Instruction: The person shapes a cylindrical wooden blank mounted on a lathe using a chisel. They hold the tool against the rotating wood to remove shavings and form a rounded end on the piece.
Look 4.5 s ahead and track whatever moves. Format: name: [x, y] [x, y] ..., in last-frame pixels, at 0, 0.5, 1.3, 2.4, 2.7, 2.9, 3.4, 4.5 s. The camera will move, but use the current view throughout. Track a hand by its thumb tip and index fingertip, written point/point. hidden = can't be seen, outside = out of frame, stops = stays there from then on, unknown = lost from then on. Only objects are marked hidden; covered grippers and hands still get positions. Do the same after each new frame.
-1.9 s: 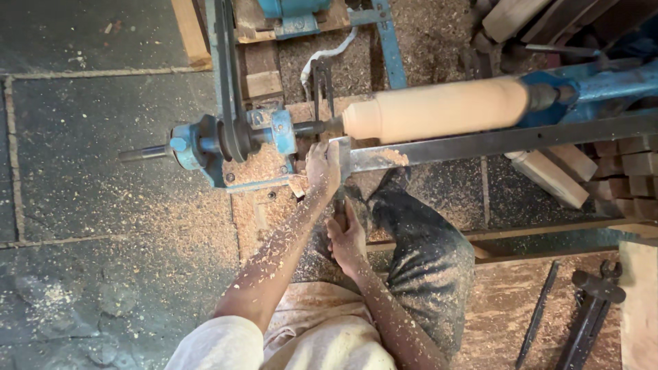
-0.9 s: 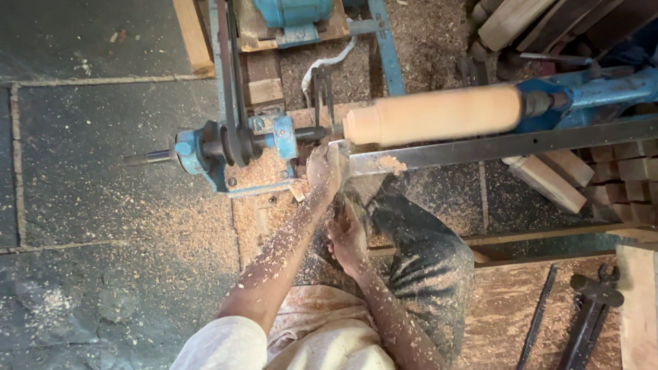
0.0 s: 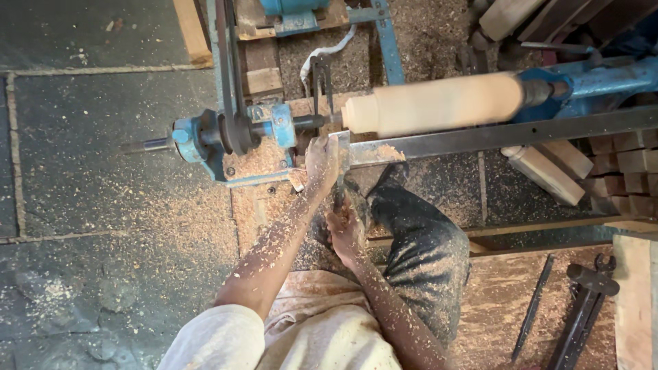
wide flat chisel with wooden handle: [339, 185] [338, 183] [335, 182] [471, 245] [506, 337] [505, 324] stops
dark flat steel chisel: hidden hidden hidden hidden [445, 311] [445, 303] [415, 225] [367, 191]
left hand: [334, 137]/[333, 141] [334, 136]/[332, 141] [333, 131]/[333, 133] [363, 180]/[343, 148] [420, 237]/[420, 213] [388, 224]/[386, 206] [333, 196]/[338, 179] [356, 164]/[369, 151]
right hand: [326, 212]/[339, 199] [329, 211]/[343, 192] [324, 211]/[342, 190] [456, 270]/[468, 262] [470, 338]/[482, 341] [435, 332]/[446, 331] [414, 267]/[406, 264] [367, 214]/[372, 195]

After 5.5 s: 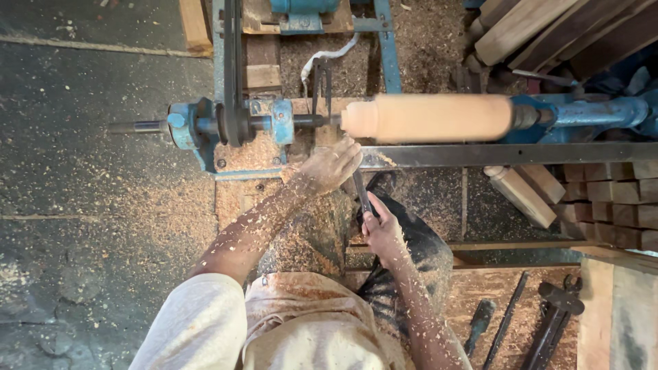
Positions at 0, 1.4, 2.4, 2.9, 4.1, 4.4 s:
dark flat steel chisel: [362, 195] [362, 193] [360, 194] [370, 185] [370, 202] [371, 199]
left hand: [348, 169]/[360, 151] [346, 166]/[362, 154] [335, 165]/[358, 155] [358, 178]/[363, 152] [354, 176]/[374, 162] [358, 173]/[374, 158]
right hand: [366, 214]/[368, 195] [365, 216]/[367, 196] [362, 217]/[365, 195] [378, 208]/[378, 184] [374, 223]/[376, 203] [374, 220]/[376, 200]

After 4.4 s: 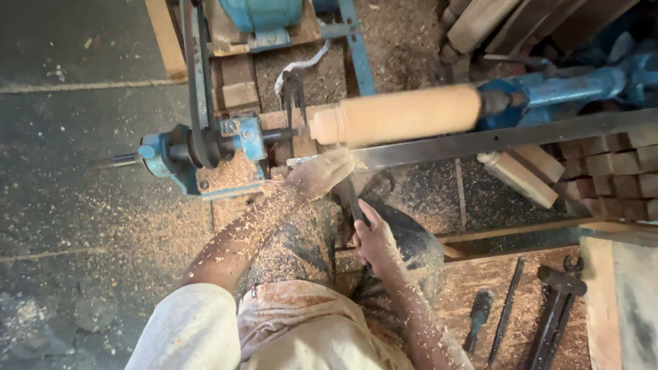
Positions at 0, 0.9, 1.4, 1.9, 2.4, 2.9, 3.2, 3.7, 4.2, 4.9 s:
right hand: [357, 223]/[359, 203] [352, 221]/[353, 203] [348, 219]/[351, 200] [371, 218]/[367, 199] [350, 223]/[353, 205] [342, 227]/[348, 208] [350, 224]/[355, 205] [354, 220]/[358, 200] [349, 222]/[353, 203] [345, 225]/[351, 205]

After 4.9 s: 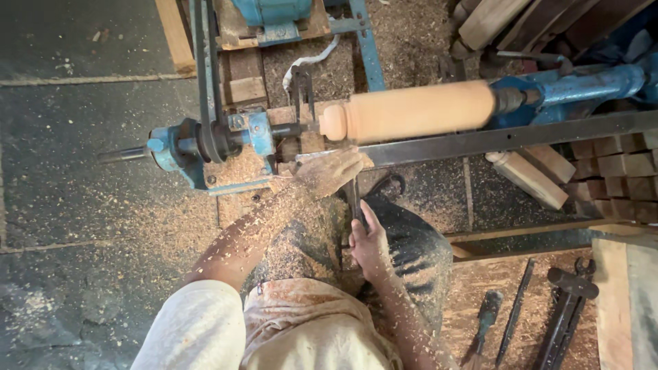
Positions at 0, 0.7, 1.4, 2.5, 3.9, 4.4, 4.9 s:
dark flat steel chisel: [356, 201] [361, 200] [362, 197] [445, 303] stops
long narrow steel gouge: [514, 312] [514, 312] [514, 312] [523, 312] [339, 194] [333, 192] [332, 191]
left hand: [346, 173]/[361, 161] [346, 172]/[360, 160] [350, 172]/[358, 154] [244, 237]/[239, 224] [335, 185]/[353, 166] [335, 184]/[352, 164] [334, 180]/[354, 163]
right hand: [353, 222]/[358, 202] [361, 219]/[365, 199] [361, 214]/[364, 194] [505, 324]/[515, 321] [328, 226]/[344, 206] [320, 223]/[340, 200] [321, 221]/[340, 200]

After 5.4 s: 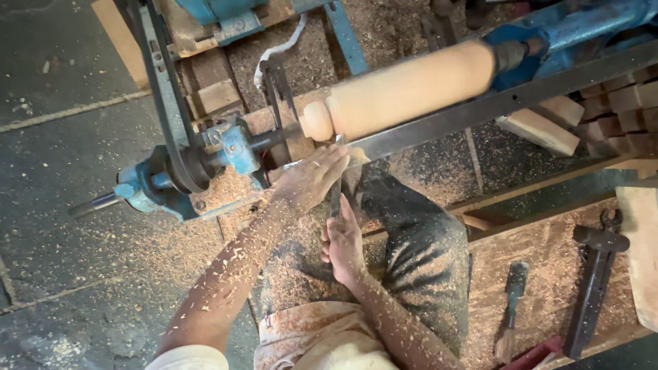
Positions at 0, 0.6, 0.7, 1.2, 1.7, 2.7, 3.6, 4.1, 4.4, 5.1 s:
long narrow steel gouge: [336, 199] [329, 202] [328, 202] [327, 203] [359, 201] [332, 200] [336, 198] [355, 191] [368, 190] [361, 192]
left hand: [328, 178]/[344, 156] [327, 177]/[344, 156] [329, 177]/[345, 155] [327, 176]/[344, 153] [335, 182]/[346, 155] [338, 163]/[343, 151] [336, 167]/[342, 152] [340, 173]/[346, 152] stops
right hand: [331, 223]/[342, 197] [323, 223]/[338, 196] [321, 224]/[338, 196] [322, 220]/[337, 193] [366, 210]/[358, 198] [336, 209]/[337, 192] [337, 211]/[340, 192] [362, 210]/[360, 191] [373, 205]/[372, 186] [363, 208]/[365, 189]

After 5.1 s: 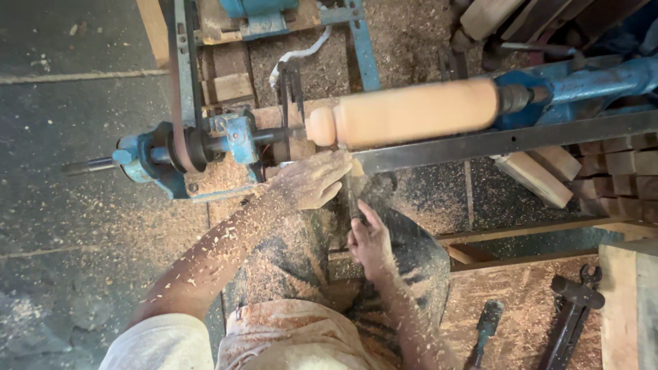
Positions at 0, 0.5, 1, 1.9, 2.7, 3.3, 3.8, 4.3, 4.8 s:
long narrow steel gouge: [352, 203] [344, 205] [332, 206] [345, 207] [376, 184] [365, 190] [352, 201] [332, 209] [329, 210]
left hand: [337, 184]/[347, 161] [339, 178]/[346, 161] [339, 174]/[344, 160] [337, 190]/[345, 167] [337, 196]/[353, 165] [340, 191]/[349, 162] [342, 188]/[343, 168] [339, 182]/[338, 167] [338, 183]/[336, 168]
right hand: [352, 221]/[358, 203] [342, 223]/[350, 206] [324, 220]/[335, 202] [338, 225]/[342, 211] [388, 192]/[383, 179] [375, 206]/[375, 189] [354, 219]/[360, 200] [331, 226]/[344, 208] [325, 226]/[335, 207]

